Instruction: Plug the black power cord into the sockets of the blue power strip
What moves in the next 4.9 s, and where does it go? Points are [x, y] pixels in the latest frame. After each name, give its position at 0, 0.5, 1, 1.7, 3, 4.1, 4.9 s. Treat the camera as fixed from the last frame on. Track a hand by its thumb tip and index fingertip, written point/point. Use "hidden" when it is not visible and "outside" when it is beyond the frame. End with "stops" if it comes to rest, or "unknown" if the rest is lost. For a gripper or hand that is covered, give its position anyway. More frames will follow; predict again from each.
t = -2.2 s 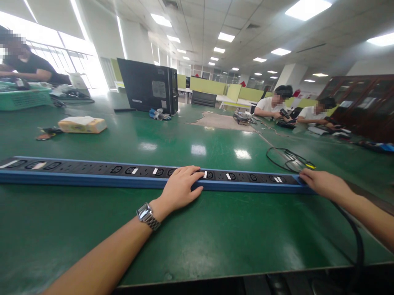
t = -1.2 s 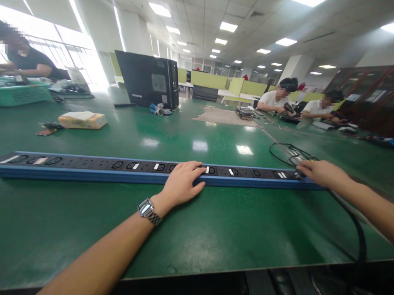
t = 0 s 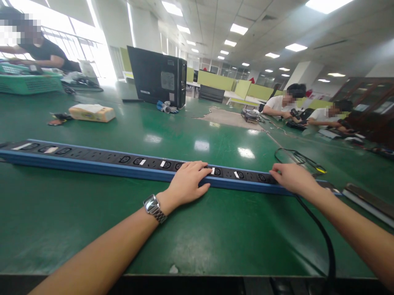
black power cord with plug: [274, 176] [268, 153] [232, 169] [225, 171] [233, 138] [193, 168] hidden
left hand: [208, 185]/[213, 172] [208, 184]/[213, 171] [208, 185]/[213, 172] [208, 186]/[213, 172] [242, 156]/[240, 148] [194, 174]/[198, 163] unknown
right hand: [270, 171]/[274, 176] [263, 149]/[267, 156] [230, 161]/[233, 167] [226, 164]/[227, 167] unknown

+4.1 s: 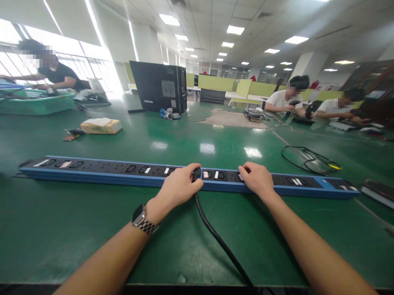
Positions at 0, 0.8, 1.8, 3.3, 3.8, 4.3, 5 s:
black power cord with plug: [196, 173] hidden [115, 142] [81, 161] [78, 158] [73, 155] [149, 164]

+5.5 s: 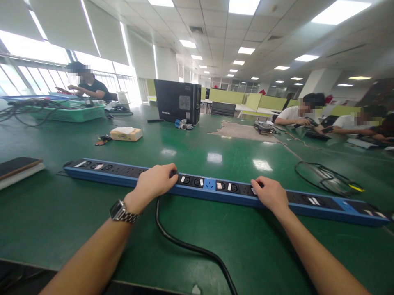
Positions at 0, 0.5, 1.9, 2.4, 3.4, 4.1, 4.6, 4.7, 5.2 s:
black power cord with plug: [173, 175] [169, 165] [226, 174] [250, 188] [249, 186] [247, 186] [247, 187] stops
left hand: [177, 175]/[175, 173] [176, 164]/[176, 161] [232, 176]/[233, 173] [255, 185]/[252, 182] [227, 176]/[230, 171] [227, 183]/[226, 182] stops
right hand: [253, 181]/[255, 187] [253, 181]/[254, 187] [256, 178]/[255, 184] [257, 177]/[257, 184] [248, 182]/[244, 187] [248, 182]/[251, 191] stops

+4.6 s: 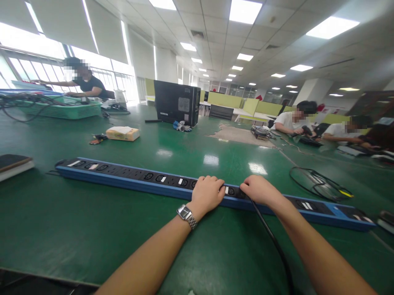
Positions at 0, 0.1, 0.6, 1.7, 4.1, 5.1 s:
black power cord with plug: [244, 191] [244, 191] [244, 193] [297, 198] [345, 198] [347, 202]
right hand: [243, 185]/[245, 194] [243, 185]/[246, 194] [244, 186]/[246, 194] [294, 194]/[294, 197] [345, 196]/[342, 195] [352, 200]/[348, 201]

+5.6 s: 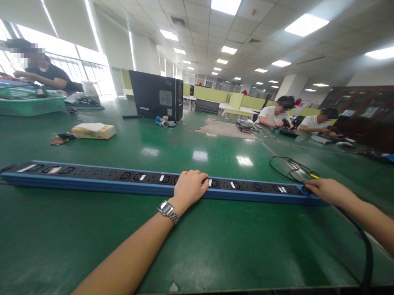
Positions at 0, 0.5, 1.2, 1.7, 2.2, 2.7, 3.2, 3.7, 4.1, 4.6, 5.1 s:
black power cord with plug: [307, 188] [308, 189] [303, 187] [300, 186] [298, 188] [297, 189] [276, 184] [269, 186] [270, 185] [228, 180] [226, 181]

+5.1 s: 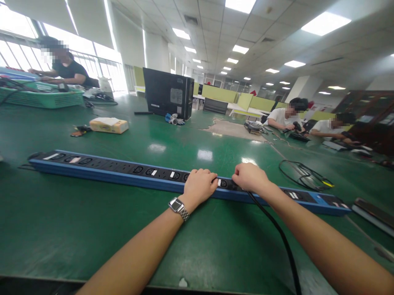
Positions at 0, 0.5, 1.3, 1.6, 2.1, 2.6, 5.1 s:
black power cord with plug: [236, 182] [236, 183] [236, 184] [238, 183] [218, 149] [200, 177] hidden
left hand: [218, 180]/[217, 179] [218, 180]/[217, 179] [231, 186]/[228, 194] [246, 185]/[246, 195] [223, 153]/[225, 164] [202, 172]/[201, 188] unknown
right hand: [236, 176]/[237, 179] [235, 175]/[236, 178] [245, 172]/[244, 178] [245, 178]/[244, 184] stops

